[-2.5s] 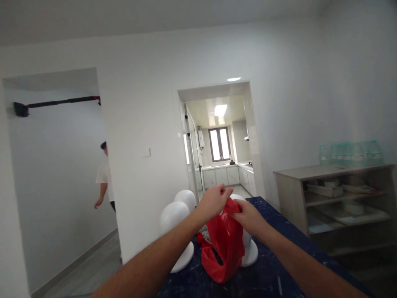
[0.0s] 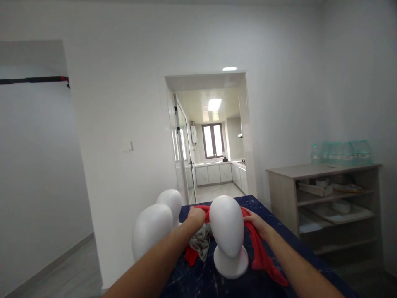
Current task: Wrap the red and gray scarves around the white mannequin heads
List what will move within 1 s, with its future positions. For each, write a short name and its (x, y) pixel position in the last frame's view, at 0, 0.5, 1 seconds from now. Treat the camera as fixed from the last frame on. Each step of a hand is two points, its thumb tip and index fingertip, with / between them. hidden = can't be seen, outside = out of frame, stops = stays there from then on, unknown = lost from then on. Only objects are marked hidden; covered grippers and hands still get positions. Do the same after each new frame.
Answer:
light red scarf: (253, 236) (248, 258) (252, 263)
right hand: (241, 220)/(237, 208) (237, 238)/(236, 227) (245, 249)/(242, 234)

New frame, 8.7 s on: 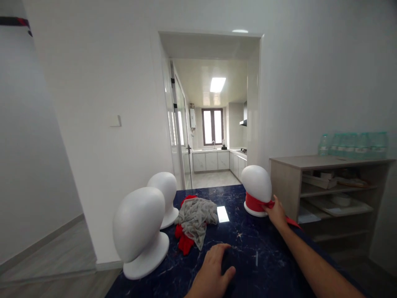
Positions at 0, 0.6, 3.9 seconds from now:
right hand: (263, 203)/(273, 196) (256, 204)/(265, 197) (261, 247)/(257, 244)

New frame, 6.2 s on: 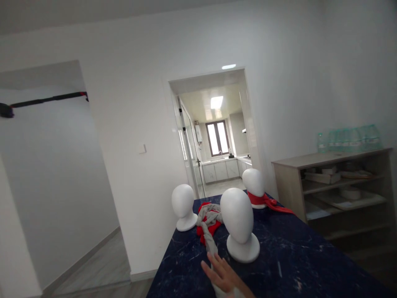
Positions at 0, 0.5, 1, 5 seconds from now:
gray scarf: hidden (256, 265) (254, 233) (281, 234)
right hand: (207, 296)/(201, 270) (252, 244)/(251, 264) (312, 241)/(311, 243) (255, 227)/(256, 224)

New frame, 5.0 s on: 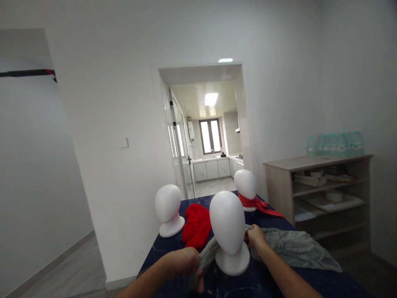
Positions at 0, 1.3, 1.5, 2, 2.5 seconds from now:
gray scarf: (273, 243) (278, 267) (274, 270) (273, 264) (247, 266)
left hand: (204, 277)/(206, 283) (244, 248)/(245, 252) (245, 252)/(244, 249) (241, 261)/(237, 246) (226, 274)/(230, 261)
right hand: (245, 233)/(246, 230) (241, 258)/(241, 258) (236, 270)/(234, 254) (252, 262)/(245, 256) (254, 259)/(247, 250)

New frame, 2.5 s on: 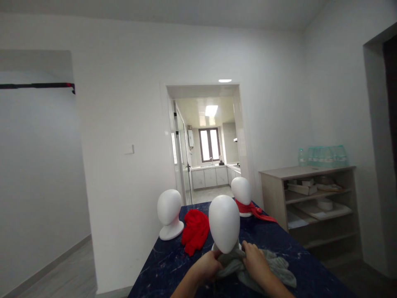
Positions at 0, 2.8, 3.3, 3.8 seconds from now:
gray scarf: (242, 265) (245, 258) (260, 241) (261, 248)
right hand: (249, 259)/(242, 251) (257, 270)/(248, 263) (290, 240)/(288, 239) (225, 254)/(231, 229)

